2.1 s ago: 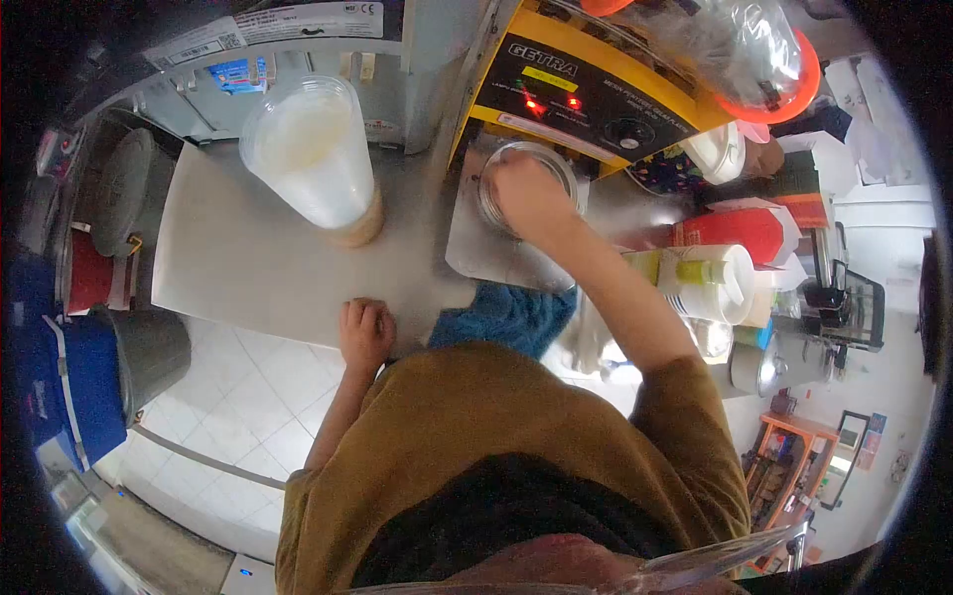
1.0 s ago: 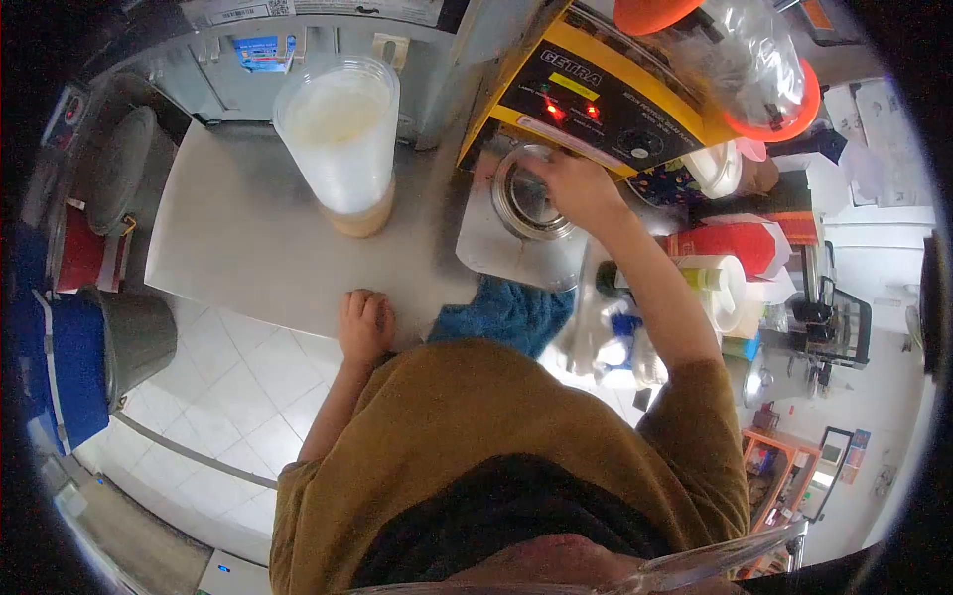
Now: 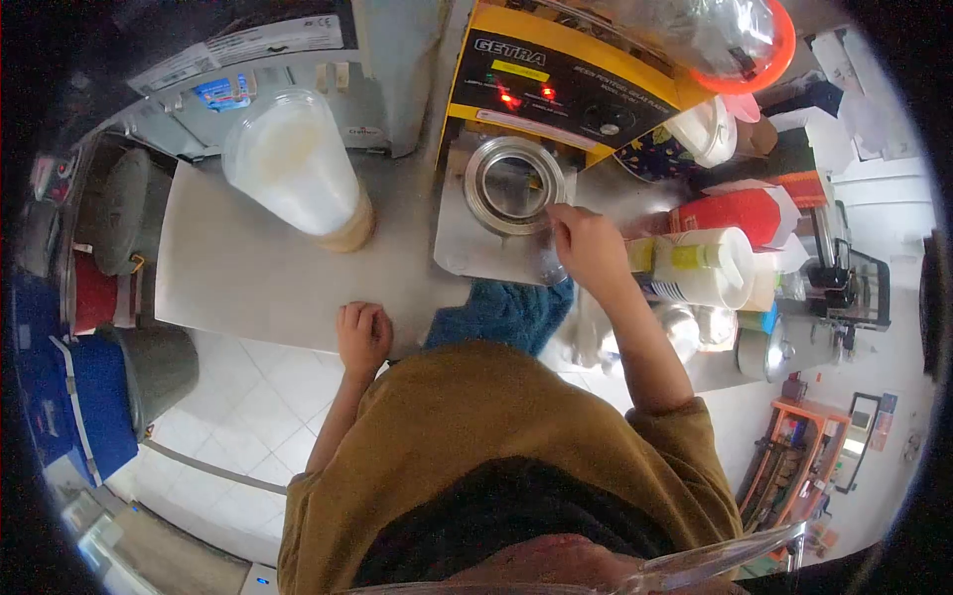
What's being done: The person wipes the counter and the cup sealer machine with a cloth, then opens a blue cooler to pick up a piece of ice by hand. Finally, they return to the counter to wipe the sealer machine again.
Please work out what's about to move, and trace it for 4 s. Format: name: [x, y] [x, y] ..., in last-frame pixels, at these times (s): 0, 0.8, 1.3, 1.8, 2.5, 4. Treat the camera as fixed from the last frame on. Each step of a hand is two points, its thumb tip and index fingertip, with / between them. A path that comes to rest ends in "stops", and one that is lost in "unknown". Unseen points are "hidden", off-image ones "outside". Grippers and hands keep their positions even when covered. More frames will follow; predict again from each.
blue cleaning cloth: [502, 314] [502, 314] [502, 314] [502, 314] [502, 314] [482, 312]
left hand: [380, 315]/[379, 309] [381, 315]/[379, 307] [381, 314]/[381, 307] [381, 315]/[380, 307] [383, 316]/[382, 308] [452, 319]/[449, 301]
right hand: [558, 223]/[553, 213] [558, 234]/[544, 212] [568, 230]/[552, 207] [549, 238]/[529, 222] [576, 265]/[577, 256] [518, 315]/[540, 289]

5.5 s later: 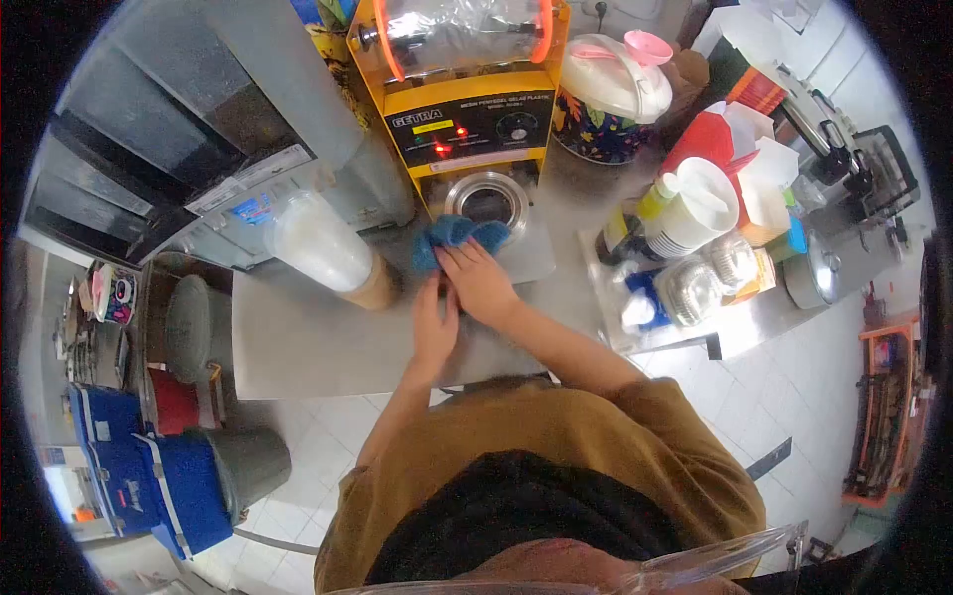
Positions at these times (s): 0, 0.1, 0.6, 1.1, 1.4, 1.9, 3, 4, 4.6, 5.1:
blue cleaning cloth: [456, 237] [464, 251] [495, 324] [503, 280] [496, 251] [457, 263] [528, 191] [467, 279] [467, 283] [473, 287]
left hand: [455, 294]/[442, 272] [464, 309]/[450, 287] [471, 339]/[465, 323] [432, 250]/[417, 233] [481, 271]/[456, 247] [413, 311]/[422, 312] [456, 357]/[459, 349] [414, 349]/[410, 344] [455, 278]/[454, 279] [454, 280]/[456, 284]
right hand: [449, 277]/[439, 251] [465, 289]/[459, 266] [549, 330]/[550, 318] [563, 219]/[577, 194] [513, 264]/[534, 231] [423, 299]/[419, 275] [538, 177]/[554, 168] [454, 203]/[449, 184] [455, 219]/[453, 212] [492, 255]/[473, 243]

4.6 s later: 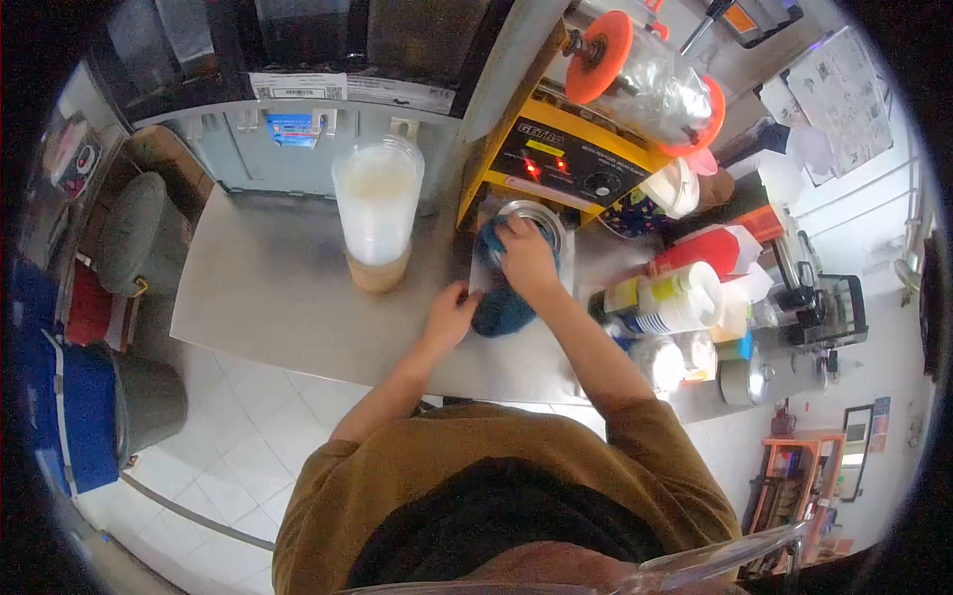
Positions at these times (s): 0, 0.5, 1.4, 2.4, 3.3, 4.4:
blue cleaning cloth: [500, 302] [506, 308] [546, 313] [556, 320] [529, 302] [489, 340]
left hand: [478, 291]/[471, 291] [476, 292]/[473, 297] [476, 294]/[472, 298] [476, 295]/[477, 294] [471, 297]/[472, 300] [447, 318]/[452, 305]
right hand: [507, 237]/[505, 229] [531, 284]/[516, 266] [547, 225]/[549, 221] [560, 254]/[562, 248] [540, 224]/[541, 217] [508, 305]/[508, 301]

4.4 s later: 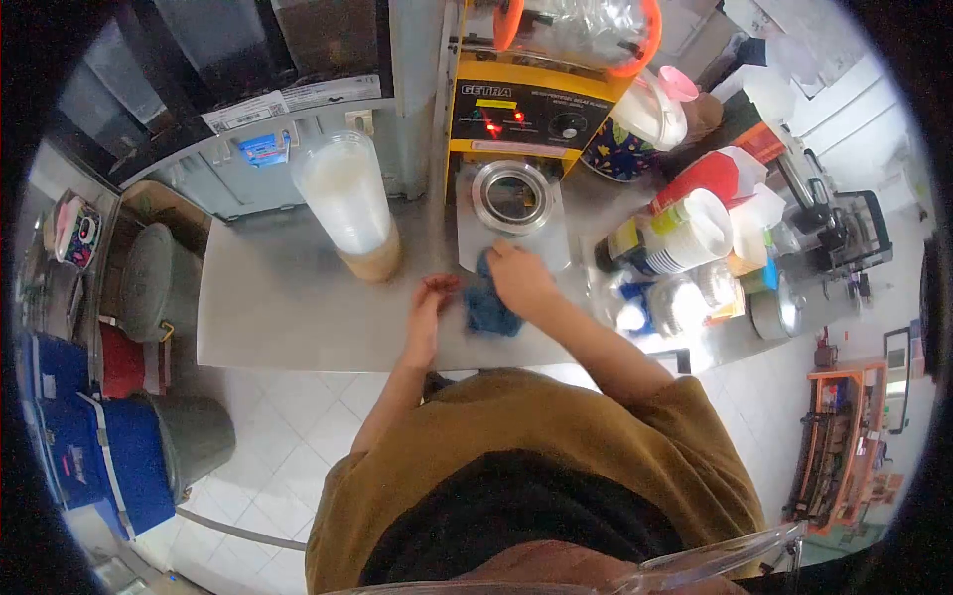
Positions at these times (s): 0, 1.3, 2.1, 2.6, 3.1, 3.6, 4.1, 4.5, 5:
blue cleaning cloth: [488, 305] [527, 361] [517, 345] [519, 347] [490, 262] [483, 237] [493, 228] [475, 245] [479, 245]
left hand: [444, 291]/[448, 278] [470, 360]/[464, 340] [482, 350]/[478, 335] [411, 336]/[409, 325] [341, 329]/[334, 322] stops
right hand: [500, 267]/[500, 263] [606, 350]/[606, 332] [508, 275]/[502, 262] [597, 363]/[598, 337] [558, 240]/[550, 232] [481, 188]/[493, 184] [492, 183]/[502, 175] [480, 212]/[471, 196] [471, 209]/[466, 194]

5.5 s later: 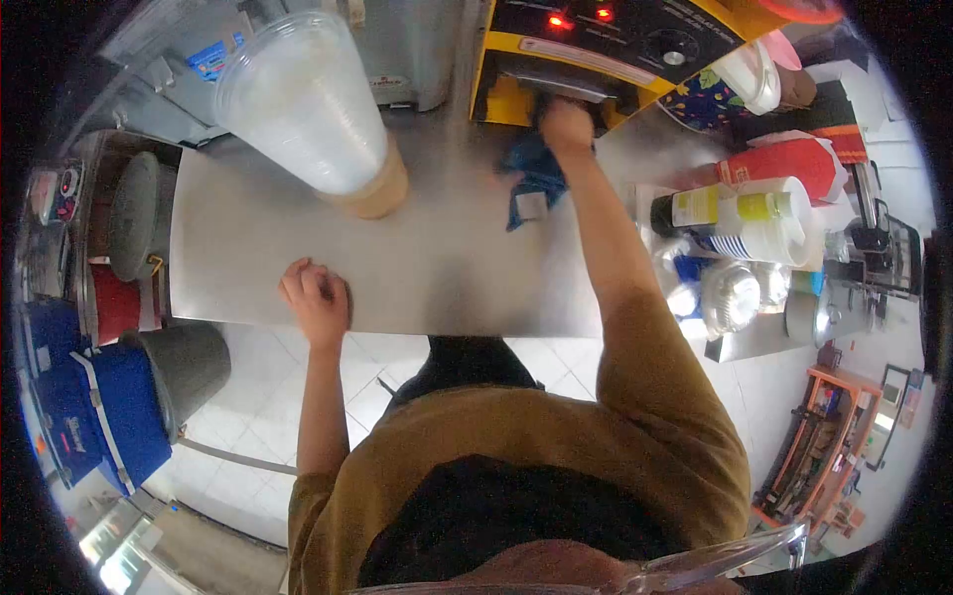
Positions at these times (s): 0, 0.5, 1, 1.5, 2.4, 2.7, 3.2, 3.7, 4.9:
blue cleaning cloth: [535, 174] [518, 170] [527, 177] [524, 206] [500, 190] [614, 208] [469, 301] [567, 218] [329, 238]
stack of clear plastic cups: [316, 119] [316, 119] [316, 119] [316, 119] [316, 119] [316, 119] [316, 119] [288, 135] [88, 298]
left hand: [328, 278]/[321, 270] [328, 277]/[321, 269] [326, 280]/[317, 272] [318, 337]/[305, 334] [353, 465]/[343, 462] [359, 455]/[348, 452] [367, 276]/[286, 259] [364, 197]/[281, 184] [160, 299]/[123, 307]
right hand: [540, 108]/[544, 107] [524, 105]/[529, 102] [544, 128]/[554, 121] [498, 163]/[492, 150] [460, 160]/[451, 132] [587, 174]/[601, 152] [425, 365]/[406, 356] [560, 215]/[583, 188] [362, 254]/[348, 219]

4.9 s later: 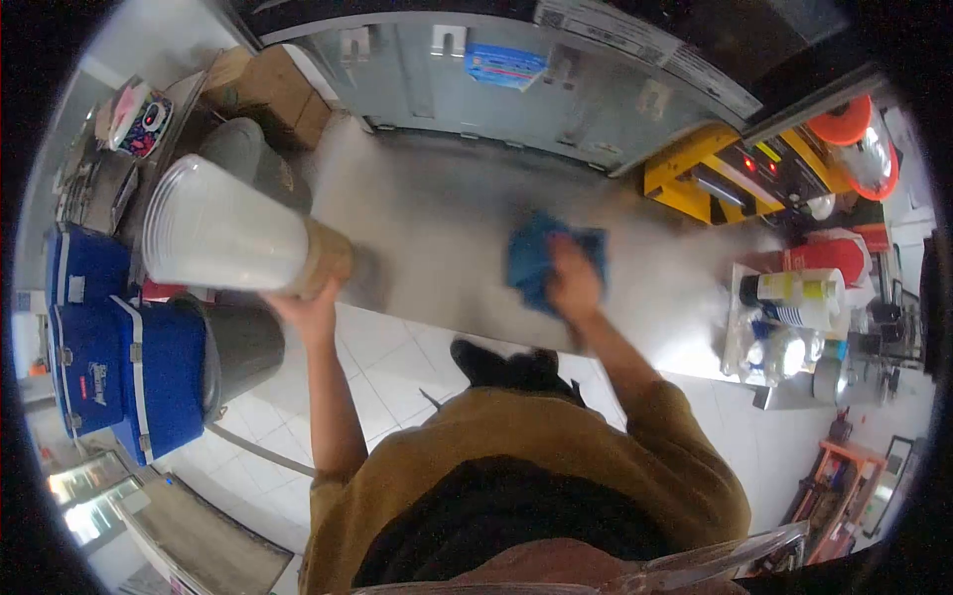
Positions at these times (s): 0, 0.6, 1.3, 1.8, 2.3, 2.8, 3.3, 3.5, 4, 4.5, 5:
blue cleaning cloth: [548, 262] [560, 294] [725, 320] hidden hidden hidden hidden hidden hidden hidden hidden
stack of clear plastic cups: [243, 234] [341, 130] stops
small blue cooler's hinged lid: [57, 327] [57, 327] [57, 327] [57, 327] [57, 327] [42, 374] [33, 351] [38, 339] [38, 334] [34, 344] [37, 359]
left hand: [335, 270]/[264, 263] [393, 175]/[331, 160] [372, 432]/[345, 433] [378, 493]/[381, 498] [123, 438]/[114, 442] unknown
right hand: [554, 281]/[551, 249] [515, 309]/[502, 286] [652, 271]/[674, 230] [220, 372]/[199, 370] [82, 337]/[74, 333] unknown

